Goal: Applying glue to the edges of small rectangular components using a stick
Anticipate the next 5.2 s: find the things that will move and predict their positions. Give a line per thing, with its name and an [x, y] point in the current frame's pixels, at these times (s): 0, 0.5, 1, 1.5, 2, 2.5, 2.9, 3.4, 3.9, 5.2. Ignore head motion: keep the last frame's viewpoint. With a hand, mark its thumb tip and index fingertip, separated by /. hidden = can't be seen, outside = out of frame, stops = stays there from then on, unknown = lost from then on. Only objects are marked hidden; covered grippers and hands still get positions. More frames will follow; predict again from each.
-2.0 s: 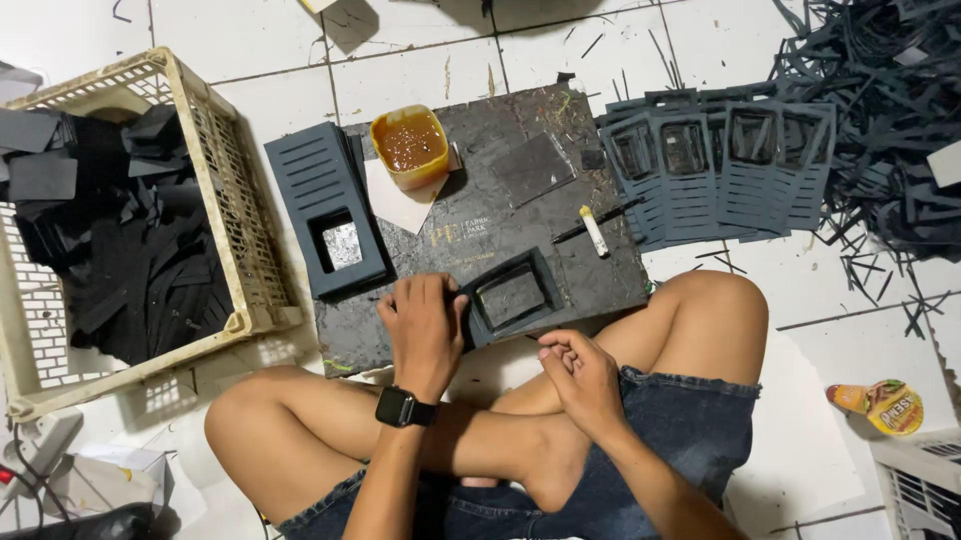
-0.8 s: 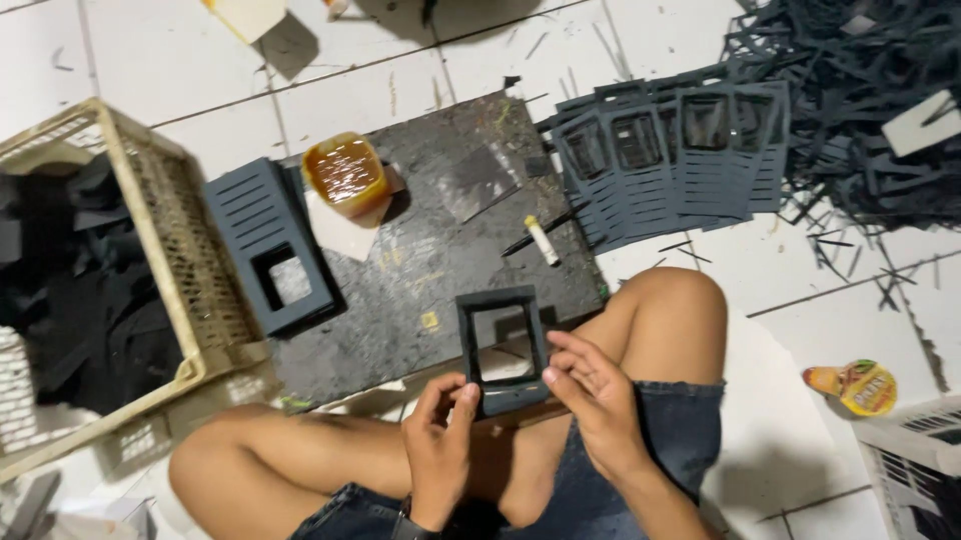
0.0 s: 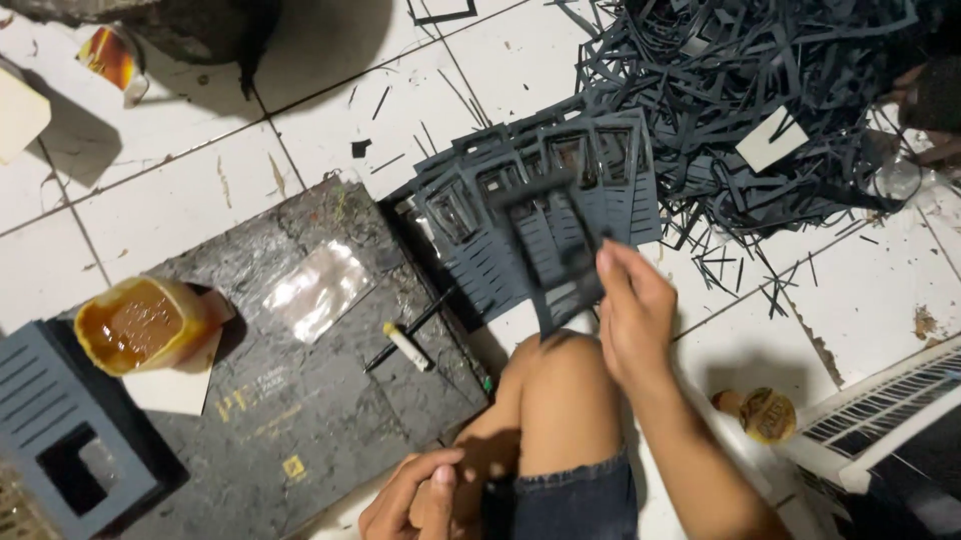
blue-gray slotted panel with window: [553, 262] [528, 217] stops
blue-gray slotted panel with window: [53, 435] [53, 435] [53, 435] [53, 435] [16, 457] outside [258, 491] [287, 465] [275, 459] [287, 448]
white glue applicator stick: [407, 347] [407, 347] [407, 347] [339, 449] [326, 480] [397, 467] [436, 458] [359, 423] [169, 298] [289, 351]
left hand: [447, 475]/[459, 460] [398, 472]/[408, 468] outside outside/[41, 515] outside outside [274, 501]/[265, 481] [256, 453]/[245, 443] [249, 442]/[235, 436] [247, 433]/[240, 435]
right hand: [605, 266]/[598, 246] [583, 299]/[575, 296] [388, 381]/[404, 355] [336, 488]/[343, 466] [324, 523]/[326, 500] [395, 508]/[403, 489] [435, 496]/[439, 478] [376, 427]/[357, 423] [146, 314]/[130, 300] [262, 344]/[263, 335]

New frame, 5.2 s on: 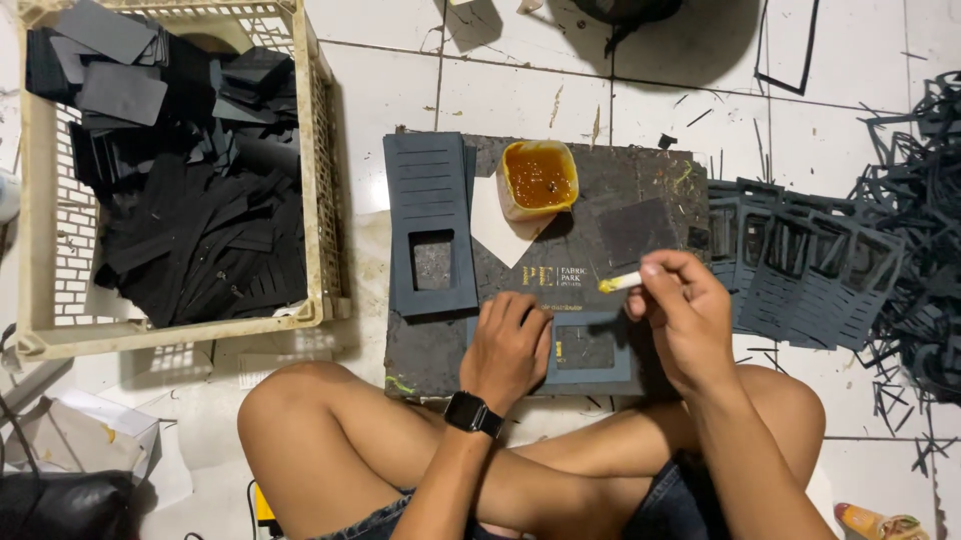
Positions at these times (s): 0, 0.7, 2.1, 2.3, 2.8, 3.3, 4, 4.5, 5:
white glue applicator stick: [628, 280] [687, 369] [772, 431] [872, 464] outside [819, 359] [587, 329] [581, 324] [616, 327]
right hand: [650, 267]/[646, 260] [724, 352]/[706, 368] [778, 461]/[787, 430] [864, 494]/[882, 461] outside [849, 383]/[837, 367] [592, 331]/[595, 320] [579, 324]/[585, 317] [619, 327]/[625, 322]

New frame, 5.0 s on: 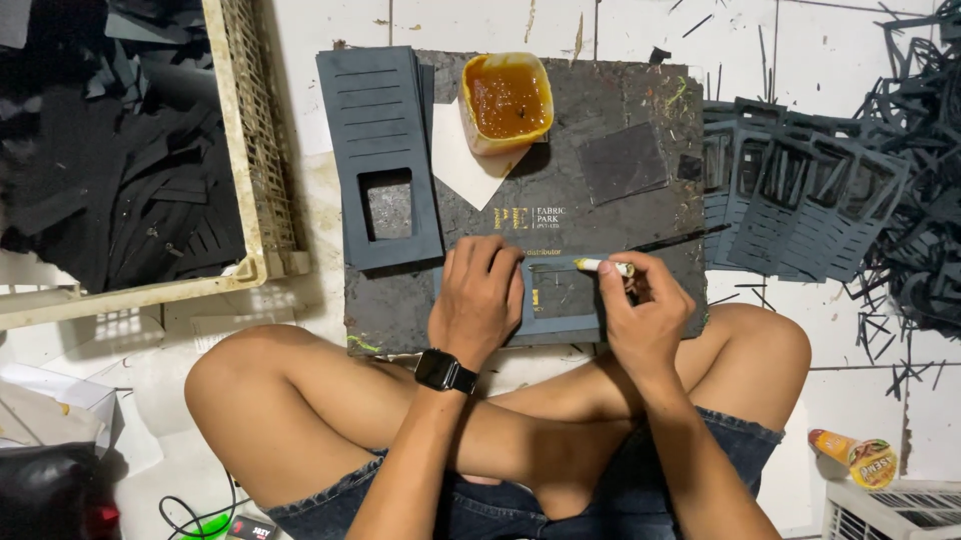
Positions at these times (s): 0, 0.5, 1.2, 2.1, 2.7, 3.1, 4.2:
white glue applicator stick: [604, 267] [569, 272] [613, 275] [585, 282] [606, 274] [544, 278] [551, 279]
right hand: [606, 267]/[613, 262] [568, 276]/[575, 267] [612, 274]/[618, 271] [586, 284]/[587, 275] [605, 280]/[606, 273] [545, 281]/[546, 273] [558, 284]/[556, 274]

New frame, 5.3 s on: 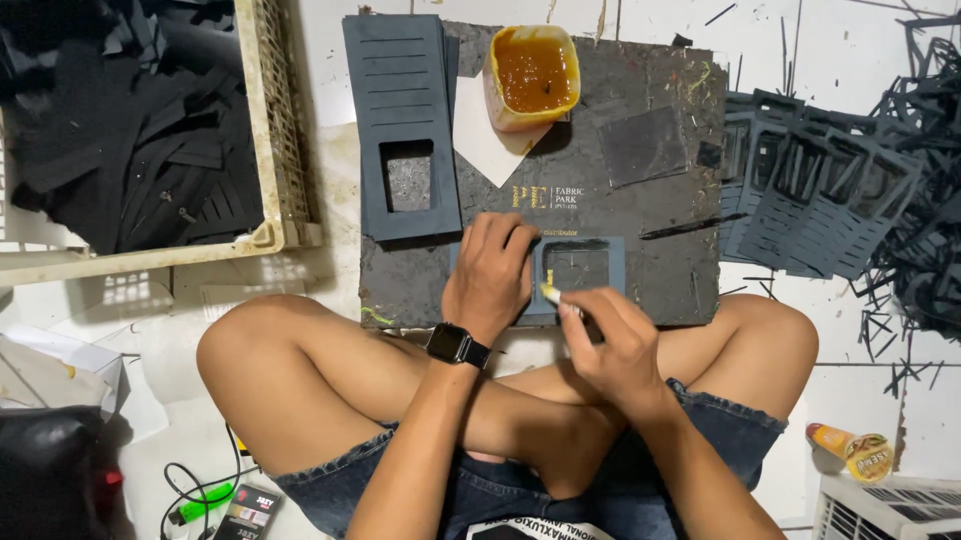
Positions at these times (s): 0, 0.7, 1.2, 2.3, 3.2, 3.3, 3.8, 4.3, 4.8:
white glue applicator stick: [563, 301] [566, 320] [570, 311] [600, 67] [608, 155] [634, 184] [706, 322] [597, 323] [611, 326]
left hand: [522, 242]/[536, 234] [523, 241]/[536, 234] [523, 242]/[536, 235] [536, 248]/[544, 216] [532, 251]/[541, 227] [530, 244]/[544, 228] [526, 249]/[545, 238] stops
right hand: [564, 304]/[560, 298] [564, 322]/[559, 316] [571, 316]/[566, 310] [604, 69]/[614, 57] [629, 149]/[624, 140] [673, 169]/[654, 174] [731, 305]/[705, 309] [597, 333]/[602, 319] [610, 332]/[613, 320]

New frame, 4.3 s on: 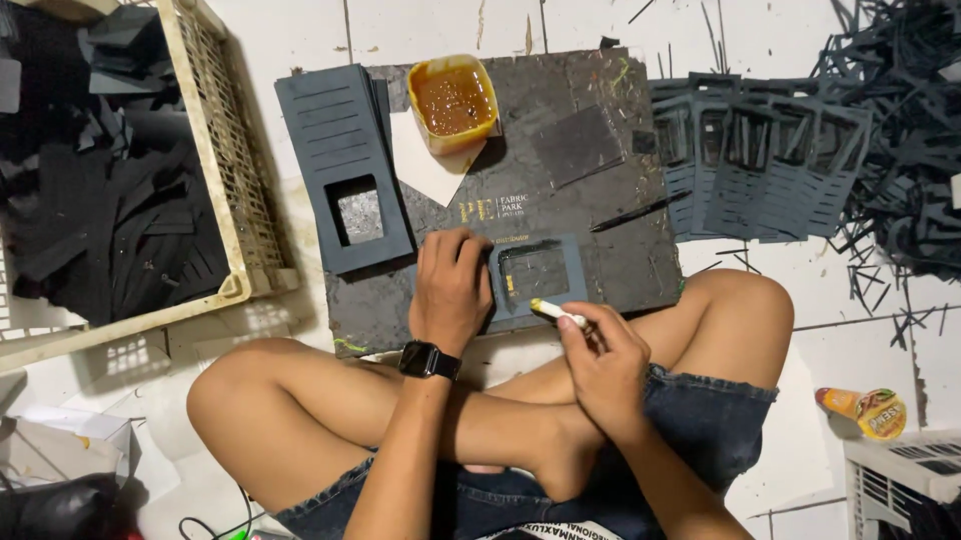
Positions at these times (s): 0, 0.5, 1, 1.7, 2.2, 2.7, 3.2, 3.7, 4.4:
white glue applicator stick: [559, 314] [568, 313] [546, 315] [555, 313] [529, 318] [551, 314] [564, 312] [591, 280] [509, 97]
right hand: [561, 323]/[561, 309] [570, 320]/[568, 308] [550, 323]/[548, 315] [561, 324]/[556, 317] [530, 330]/[525, 322] [556, 324]/[551, 317] [568, 323]/[564, 317] [593, 289]/[589, 284] [518, 103]/[514, 92]

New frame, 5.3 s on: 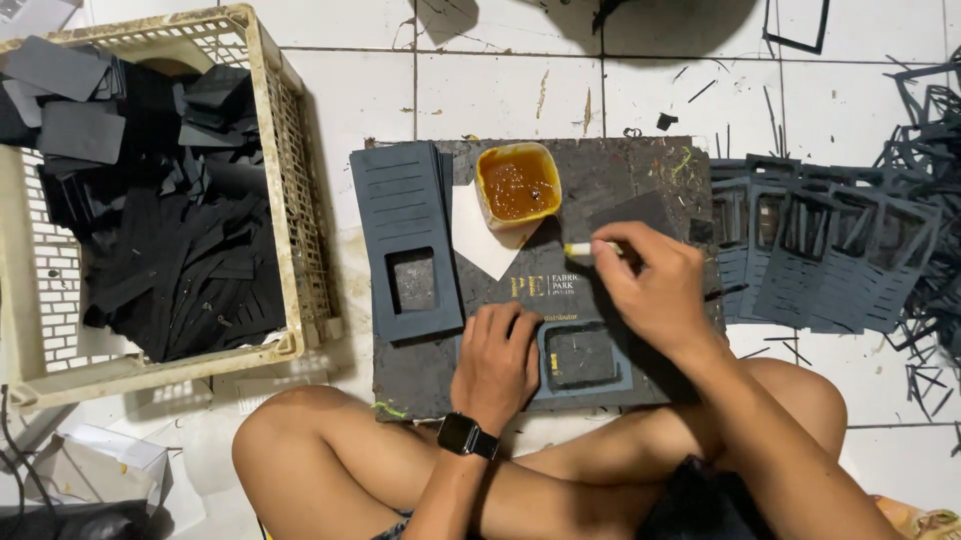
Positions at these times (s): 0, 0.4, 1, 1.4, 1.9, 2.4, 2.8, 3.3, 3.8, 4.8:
white glue applicator stick: [592, 249] [659, 337] [651, 338] [630, 341] [636, 347] [629, 346] [633, 367] [634, 374] [633, 400] [703, 329]
right hand: [599, 245]/[596, 245] [689, 318]/[667, 331] [655, 357]/[661, 331] [634, 347]/[631, 335] [640, 351]/[636, 343] [636, 351]/[630, 344] [640, 372]/[634, 365] [641, 376]/[636, 371] [635, 400]/[631, 394] [696, 341]/[713, 337]

